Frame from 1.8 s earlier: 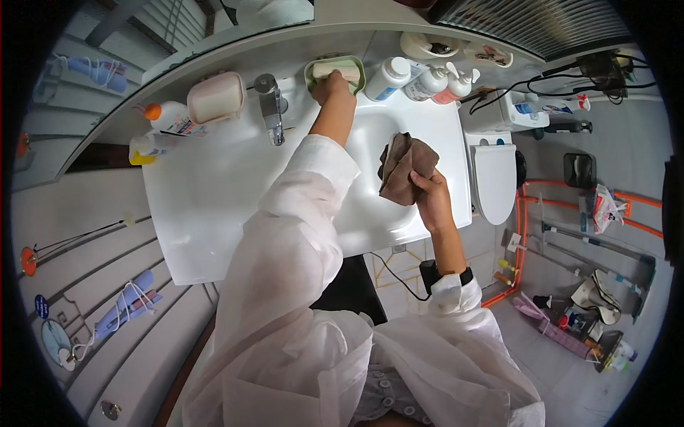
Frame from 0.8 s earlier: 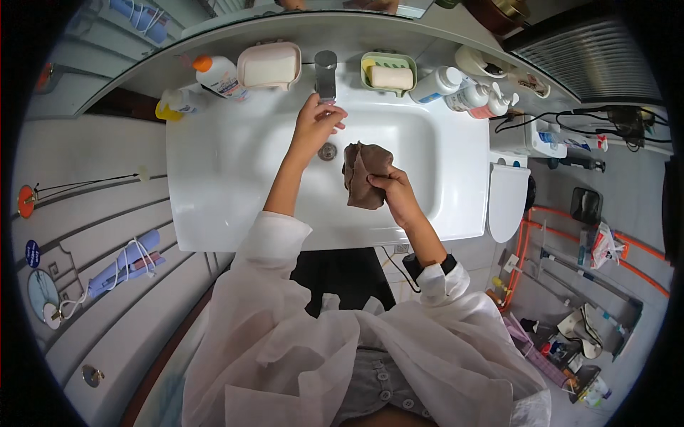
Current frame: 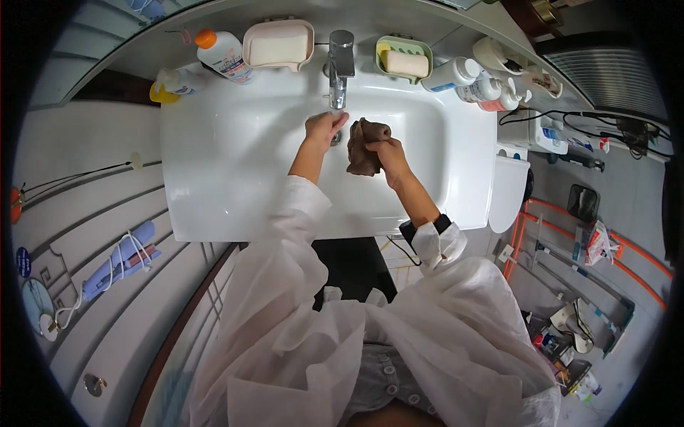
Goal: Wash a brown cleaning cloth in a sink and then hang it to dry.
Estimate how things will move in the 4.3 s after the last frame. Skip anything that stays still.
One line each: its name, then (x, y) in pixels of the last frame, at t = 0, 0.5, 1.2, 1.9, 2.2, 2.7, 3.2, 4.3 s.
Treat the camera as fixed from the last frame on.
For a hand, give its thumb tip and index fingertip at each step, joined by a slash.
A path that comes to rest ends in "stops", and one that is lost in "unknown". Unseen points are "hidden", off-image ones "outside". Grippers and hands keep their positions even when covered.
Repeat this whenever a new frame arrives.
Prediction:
brown cleaning cloth: (364, 147) (344, 135) (335, 141) (343, 140) (336, 133) (348, 138) (319, 78) (336, 130)
left hand: (338, 111)/(339, 109) (329, 105)/(327, 105) (333, 113)/(332, 119) (349, 108)/(342, 114) (322, 104)/(332, 108) (338, 102)/(345, 105) (323, 98)/(332, 99) (323, 105)/(331, 106)
right hand: (369, 146)/(366, 139) (348, 132)/(344, 125) (341, 114)/(334, 130) (353, 109)/(341, 127) (338, 103)/(333, 124) (351, 111)/(347, 132) (329, 77)/(334, 82) (342, 107)/(327, 115)

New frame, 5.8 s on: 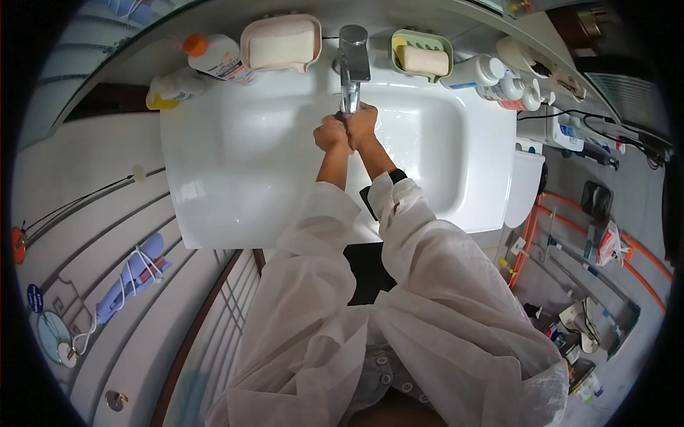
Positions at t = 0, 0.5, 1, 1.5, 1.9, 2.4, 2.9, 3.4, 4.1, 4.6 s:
brown cleaning cloth: (344, 122) (345, 135) (350, 138) (350, 122) (351, 126) (339, 157) (372, 198) (348, 169) (326, 180) (321, 185)
left hand: (331, 116)/(339, 118) (338, 111)/(353, 110) (335, 103)/(348, 104) (333, 113)/(346, 111) (332, 117)/(348, 108) (313, 145)/(326, 144) (384, 204)/(380, 191) (356, 160)/(346, 156) (330, 145)/(338, 175) (337, 153)/(342, 180)
right hand: (339, 108)/(342, 108) (335, 111)/(339, 108) (324, 107)/(334, 109) (348, 97)/(350, 106) (371, 59)/(369, 69) (367, 109)/(378, 107) (380, 161)/(356, 175) (355, 146)/(348, 154) (316, 153)/(336, 158) (310, 175)/(331, 170)

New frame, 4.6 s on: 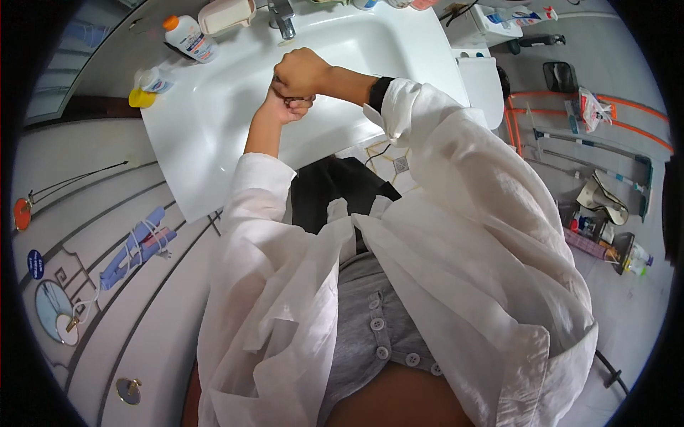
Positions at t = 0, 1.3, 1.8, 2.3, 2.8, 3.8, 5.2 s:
brown cleaning cloth: (289, 96) (304, 78) (300, 91) (411, 117) (495, 205) (551, 231) (596, 185)
left hand: (293, 70)/(305, 88) (294, 60)/(306, 76) (296, 73)/(307, 81) (406, 103)/(406, 106) (499, 204)/(497, 193) (557, 232)/(552, 226) (600, 184)/(598, 182)
right hand: (276, 86)/(292, 81) (310, 56)/(311, 67) (301, 72)/(310, 80) (422, 107)/(422, 107) (507, 209)/(501, 203) (555, 237)/(553, 234) (600, 192)/(598, 189)

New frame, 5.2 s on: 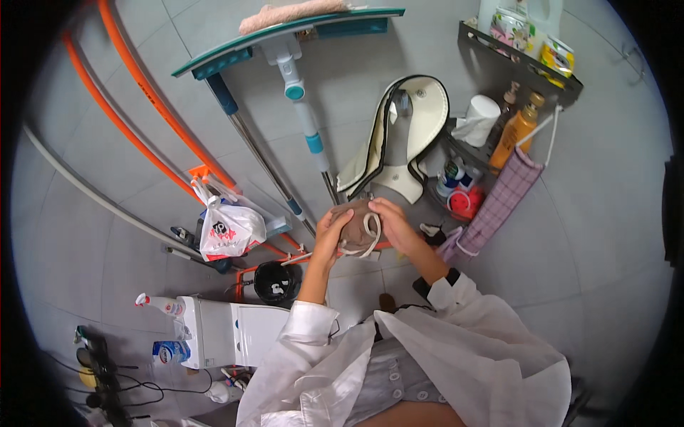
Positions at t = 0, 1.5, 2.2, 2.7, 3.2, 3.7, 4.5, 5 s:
brown cleaning cloth: (357, 226) (346, 195) (361, 213) (372, 216) (373, 218) (371, 222) (382, 214) (366, 213)
teal and white flat mop: (313, 142) (313, 142) (315, 142) (315, 142) (311, 140) (307, 142) (253, 116) (263, 169)
folded pink towel: (291, 14) (291, 14) (291, 14) (293, 10) outside hidden hidden hidden
left hand: (351, 212)/(352, 207) (330, 195)/(329, 189) (330, 113)/(320, 115) (318, 101)/(317, 119) (313, 94)/(313, 113) (307, 86)/(309, 109) (235, 21)/(231, 47) (249, 107)/(250, 132)
right hand: (374, 206)/(367, 207) (347, 198)/(345, 184) (361, 207)/(358, 202) (370, 210)/(368, 205) (371, 212)/(369, 206) (369, 214)/(366, 210) (381, 202)/(385, 198) (366, 203)/(364, 196)

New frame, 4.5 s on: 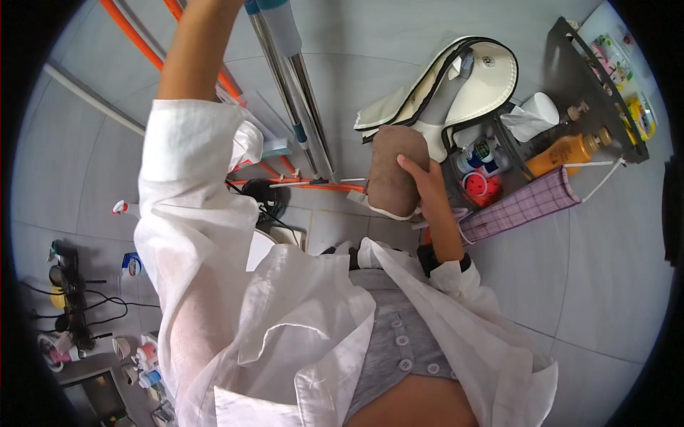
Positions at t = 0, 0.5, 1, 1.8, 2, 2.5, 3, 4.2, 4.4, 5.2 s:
brown cleaning cloth: (397, 171) (381, 165) (329, 81) (338, 161) (332, 176) (347, 164) (359, 154) (313, 164) (323, 175) (314, 178)
teal and white flat mop: (278, 16) (273, 85) (285, 128) (326, 149) (320, 168) (324, 202) (302, 148) (300, 161) (299, 156) (291, 152)
folded pink towel: hidden hidden outside (326, 78) (317, 96) (349, 125) (329, 51) (307, 12) outside hidden
left hand: outside (276, 4)/(269, 36) (305, 100)/(301, 112) (324, 160)/(314, 148) (333, 166)/(321, 152) (331, 171)/(314, 156) (322, 125)/(316, 138) (302, 103)/(291, 105) (291, 80)/(283, 89) (287, 59)/(268, 73)
right hand: (401, 158)/(405, 154) (385, 154)/(384, 145) (347, 96)/(343, 57) (278, 157)/(273, 129) (290, 143)/(293, 116) (332, 163)/(348, 148) (374, 139)/(355, 138) (294, 181)/(299, 155) (308, 189)/(313, 172) (296, 192)/(302, 169)

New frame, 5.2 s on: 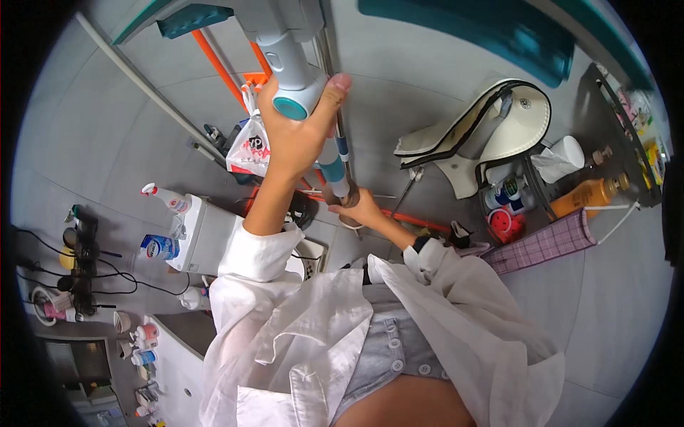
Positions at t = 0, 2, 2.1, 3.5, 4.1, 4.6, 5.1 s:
brown cleaning cloth: (347, 196) (348, 204) (348, 205) (276, 288) (203, 364) (207, 381) (221, 357)
teal and white flat mop: (332, 169) (338, 197) (339, 199) (291, 305) (216, 372) (214, 379) (230, 353)
folded pink towel: hidden (378, 134) (378, 136) (218, 350) (199, 372) (203, 371) (170, 400)
left hand: (348, 83)/(328, 94) (337, 186)/(360, 165) (341, 189)/(362, 168) (205, 362)/(207, 351) (194, 378)/(196, 373) (208, 376)/(202, 383) (211, 378)/(189, 368)
right hand: (329, 207)/(337, 187) (327, 206)/(338, 175) (328, 206)/(339, 175) (279, 305)/(274, 282) (209, 375)/(208, 363) (214, 389)/(209, 373) (228, 370)/(218, 345)

